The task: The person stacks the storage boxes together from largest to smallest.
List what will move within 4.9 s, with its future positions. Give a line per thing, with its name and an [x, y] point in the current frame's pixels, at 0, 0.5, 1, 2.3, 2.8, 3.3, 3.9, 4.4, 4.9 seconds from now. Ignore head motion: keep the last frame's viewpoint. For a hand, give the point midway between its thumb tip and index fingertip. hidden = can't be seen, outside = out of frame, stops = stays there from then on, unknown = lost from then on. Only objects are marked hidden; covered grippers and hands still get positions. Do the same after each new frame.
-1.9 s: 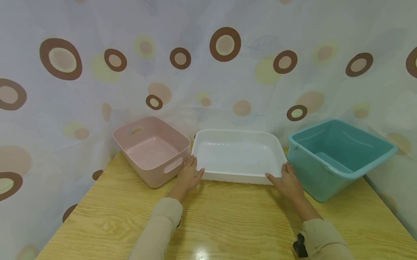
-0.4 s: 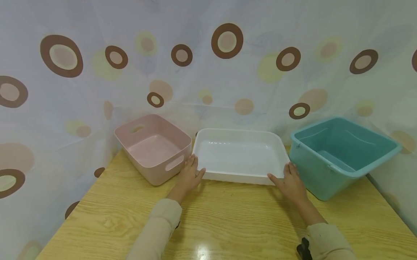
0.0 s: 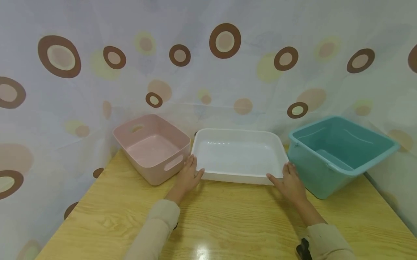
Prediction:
left hand: [205, 162] [205, 162] [205, 163] [204, 166] [203, 167] [203, 168] [203, 169] stops

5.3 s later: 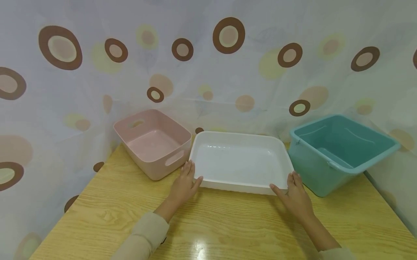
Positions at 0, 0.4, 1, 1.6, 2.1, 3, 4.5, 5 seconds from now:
shallow white tray: [241, 162] [241, 164] [241, 164] [241, 165] [241, 167] [241, 168] [241, 171] [241, 172]
left hand: [203, 168] [203, 169] [203, 170] [202, 172] [202, 173] [202, 174] [201, 179] [201, 179]

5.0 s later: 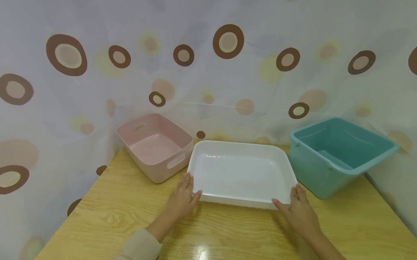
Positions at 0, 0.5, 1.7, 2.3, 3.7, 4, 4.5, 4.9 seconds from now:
shallow white tray: [242, 174] [241, 176] [242, 178] [242, 180] [242, 184] stops
left hand: [202, 181] [201, 184] [201, 187] [200, 189] [199, 195] [198, 195] [198, 196] [195, 193]
right hand: [285, 191] [286, 192] [287, 197] [288, 199] [289, 205] [290, 206] [288, 204] [285, 199]

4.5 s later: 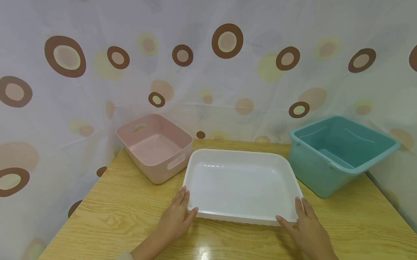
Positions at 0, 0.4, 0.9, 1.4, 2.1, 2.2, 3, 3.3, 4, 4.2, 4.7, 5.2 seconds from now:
left hand: [198, 197] [195, 194] [184, 189] [166, 184] [148, 168] [144, 164] [134, 154] [135, 152] [141, 149] [143, 148] [145, 149] [146, 152]
right hand: [289, 204] [286, 199] [269, 194] [251, 190] [230, 186] [227, 184] [204, 171] [197, 168] [187, 163] [185, 162] [179, 162] [172, 163]

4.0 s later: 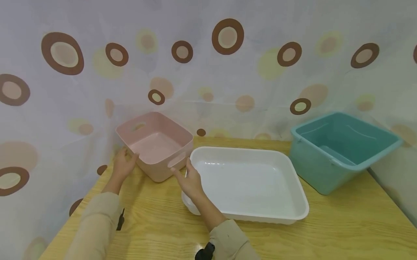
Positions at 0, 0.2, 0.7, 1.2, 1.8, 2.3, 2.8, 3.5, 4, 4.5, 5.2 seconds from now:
left hand: [141, 148] [143, 147] [145, 147] [146, 151] [147, 156] [148, 160] [144, 156] [149, 155] [147, 161] [148, 162] [150, 163]
right hand: [187, 161] [186, 161] [180, 160] [172, 161] [172, 162] [174, 163] [176, 164] [175, 163] [168, 170] [168, 171] [177, 168]

